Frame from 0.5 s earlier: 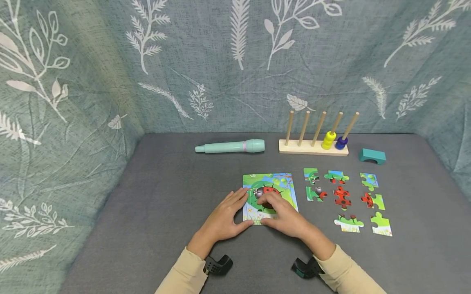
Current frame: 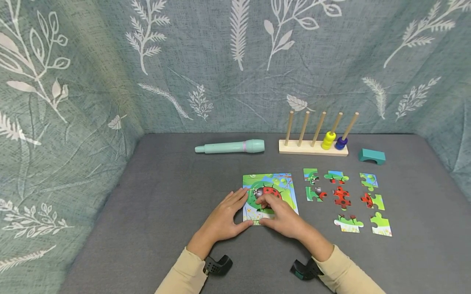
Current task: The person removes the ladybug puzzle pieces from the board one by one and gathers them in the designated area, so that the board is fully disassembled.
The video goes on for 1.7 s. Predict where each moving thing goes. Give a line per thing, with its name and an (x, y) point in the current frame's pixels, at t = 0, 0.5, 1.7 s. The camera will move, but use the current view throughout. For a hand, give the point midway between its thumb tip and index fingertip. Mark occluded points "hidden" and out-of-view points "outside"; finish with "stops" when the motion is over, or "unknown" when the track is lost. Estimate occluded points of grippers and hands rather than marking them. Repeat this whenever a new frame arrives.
green and white corner puzzle piece: (252, 214) (259, 210) (314, 218)
right hand: (248, 210) (252, 206) (305, 216)

